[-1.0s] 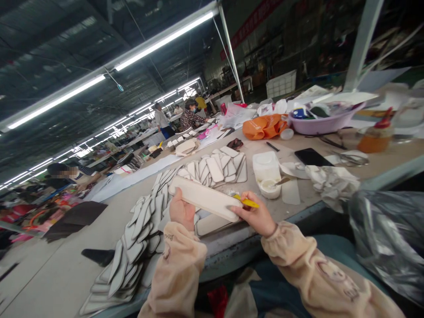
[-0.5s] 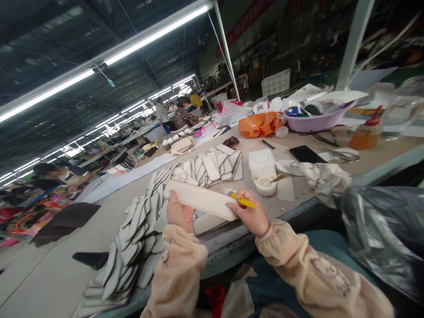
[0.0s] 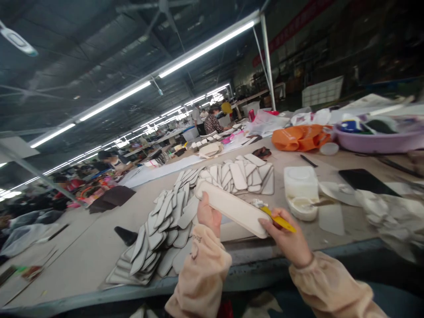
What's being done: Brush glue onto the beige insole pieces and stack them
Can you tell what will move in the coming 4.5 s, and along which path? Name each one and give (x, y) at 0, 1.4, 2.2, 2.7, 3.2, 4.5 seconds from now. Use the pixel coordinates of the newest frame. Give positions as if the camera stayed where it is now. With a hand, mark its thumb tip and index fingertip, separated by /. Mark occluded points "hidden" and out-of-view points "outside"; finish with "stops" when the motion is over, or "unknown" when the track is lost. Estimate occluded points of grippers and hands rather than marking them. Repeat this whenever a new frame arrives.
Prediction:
yellow glue brush: (278, 220) (262, 222) (256, 222) (249, 224) (254, 216) (270, 213)
beige insole piece: (233, 209) (220, 218) (216, 221) (202, 219) (163, 209) (165, 204)
left hand: (205, 192)/(209, 186) (202, 200)/(206, 198) (212, 212)/(213, 210) (201, 212)/(200, 210) (163, 201)/(158, 199) (219, 241)/(221, 238)
right hand: (260, 220)/(270, 218) (251, 223)/(261, 222) (245, 225)/(254, 224) (242, 229)/(249, 225) (247, 219)/(252, 217) (266, 211)/(265, 214)

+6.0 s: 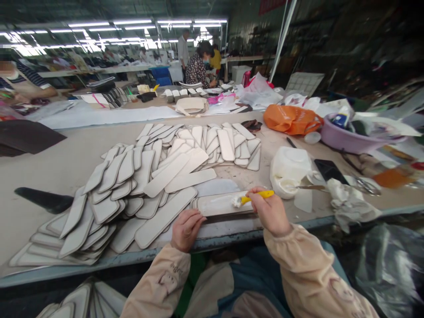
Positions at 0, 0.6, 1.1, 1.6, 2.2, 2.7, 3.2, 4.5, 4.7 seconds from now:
yellow glue brush: (254, 197) (262, 194) (272, 197) (271, 198) (290, 192) (307, 188) (317, 184) (270, 189) (269, 190)
thin beige insole strip: (167, 175) (167, 175) (167, 175) (167, 175) (167, 175) (173, 169) (170, 170) (234, 201) (235, 200)
left hand: (203, 218)/(204, 217) (203, 218)/(204, 217) (203, 218)/(204, 216) (202, 218)/(204, 216) (203, 218)/(204, 216) (169, 191)/(167, 181) (159, 179)/(159, 177) (204, 195)/(200, 191) (198, 201)/(197, 197)
right hand: (246, 192)/(245, 199) (259, 191)/(255, 197) (268, 193)/(264, 198) (267, 193)/(264, 199) (285, 188)/(281, 193) (304, 183)/(298, 185) (314, 182)/(304, 179) (263, 196)/(265, 190) (263, 196)/(264, 190)

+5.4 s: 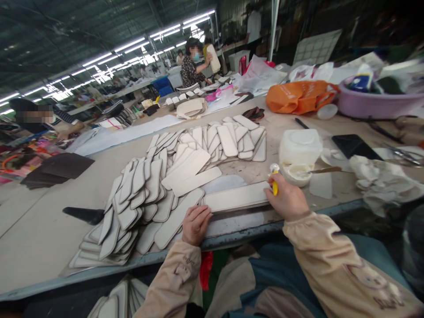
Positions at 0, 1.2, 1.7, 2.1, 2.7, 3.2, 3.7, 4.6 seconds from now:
yellow glue brush: (275, 181) (276, 185) (283, 182) (284, 180) (281, 192) (258, 205) (255, 207) (250, 212)
beige insole piece: hidden hidden hidden hidden (229, 207) (211, 202) (210, 200) (207, 201)
thin beige insole strip: (237, 196) (237, 197) (238, 198) (238, 199) (227, 210) (209, 206) (207, 203) (205, 203)
left hand: (209, 214)/(212, 211) (209, 214)/(213, 210) (209, 215)/(213, 211) (208, 215)/(211, 210) (215, 207)/(221, 202) (193, 195)/(197, 189) (181, 187)/(185, 183) (172, 180)/(174, 178)
right hand: (268, 189)/(270, 182) (263, 193)/(267, 190) (273, 189)/(277, 183) (271, 189)/(276, 183) (262, 202)/(280, 193) (246, 210)/(257, 207) (241, 214)/(252, 210) (236, 219)/(247, 214)

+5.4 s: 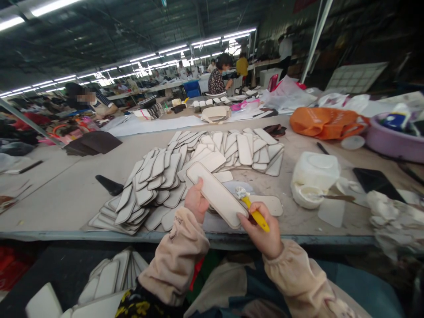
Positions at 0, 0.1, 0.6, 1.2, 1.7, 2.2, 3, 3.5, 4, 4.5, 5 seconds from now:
yellow glue brush: (253, 210) (252, 210) (253, 212) (274, 197) (350, 193) (327, 192) (342, 195) (348, 194) (233, 197) (264, 195) (293, 195)
beige insole piece: (217, 194) (216, 195) (216, 196) (159, 167) (156, 169) stops
thin beige insole strip: (217, 194) (216, 195) (216, 196) (159, 167) (156, 169) stops
left hand: (201, 178)/(206, 176) (201, 178)/(205, 176) (197, 174)/(201, 173) (169, 152)/(166, 149) (222, 214)/(221, 195) (219, 210)/(218, 195) (217, 210)/(217, 194) (218, 212)/(213, 192) stops
right hand: (240, 215)/(251, 214) (240, 216)/(250, 214) (241, 217)/(249, 214) (268, 199)/(270, 198) (350, 186)/(334, 188) (321, 188)/(318, 191) (351, 186)/(337, 192) (355, 185)/(341, 189) (232, 191)/(232, 195) (263, 188)/(259, 197) (290, 189)/(284, 196)

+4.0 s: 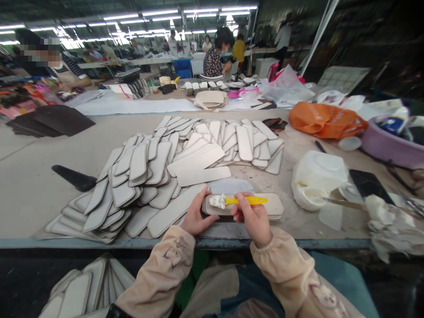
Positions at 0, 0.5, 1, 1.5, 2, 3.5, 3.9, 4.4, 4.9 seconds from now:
yellow glue brush: (238, 201) (273, 199) (309, 202) (238, 206) (296, 203) (297, 202) (238, 204) (256, 202) (279, 203)
right hand: (239, 195)/(235, 198) (273, 191)/(266, 201) (306, 195)/(296, 202) (242, 197)/(237, 203) (295, 195)/(292, 214) (295, 194)/(286, 203) (239, 199)/(232, 202) (255, 196)/(248, 200) (274, 194)/(270, 214)

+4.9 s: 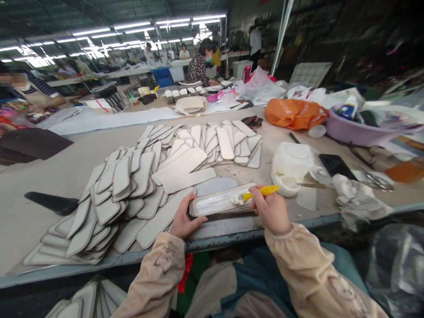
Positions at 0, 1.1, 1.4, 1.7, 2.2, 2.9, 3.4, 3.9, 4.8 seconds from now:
yellow glue brush: (255, 194) (327, 183) (326, 182) (326, 182) (293, 178) (268, 184) (262, 186) stops
thin beige insole strip: (189, 180) (192, 179) (192, 178) (188, 177) (232, 192) (229, 197) (224, 198) stops
left hand: (205, 217)/(194, 192) (177, 191)/(175, 182) (176, 189)/(173, 182) (172, 185)/(169, 181) (196, 195)/(194, 190) (202, 199)/(194, 196) (195, 196)/(191, 193) (196, 202)/(192, 198) (199, 202)/(193, 197)
right hand: (250, 187)/(249, 206) (330, 176)/(315, 177) (331, 175)/(315, 177) (331, 175)/(315, 176) (276, 187)/(282, 181) (258, 189)/(261, 184) (253, 190)/(256, 185) (253, 191)/(256, 186) (256, 191)/(257, 185)

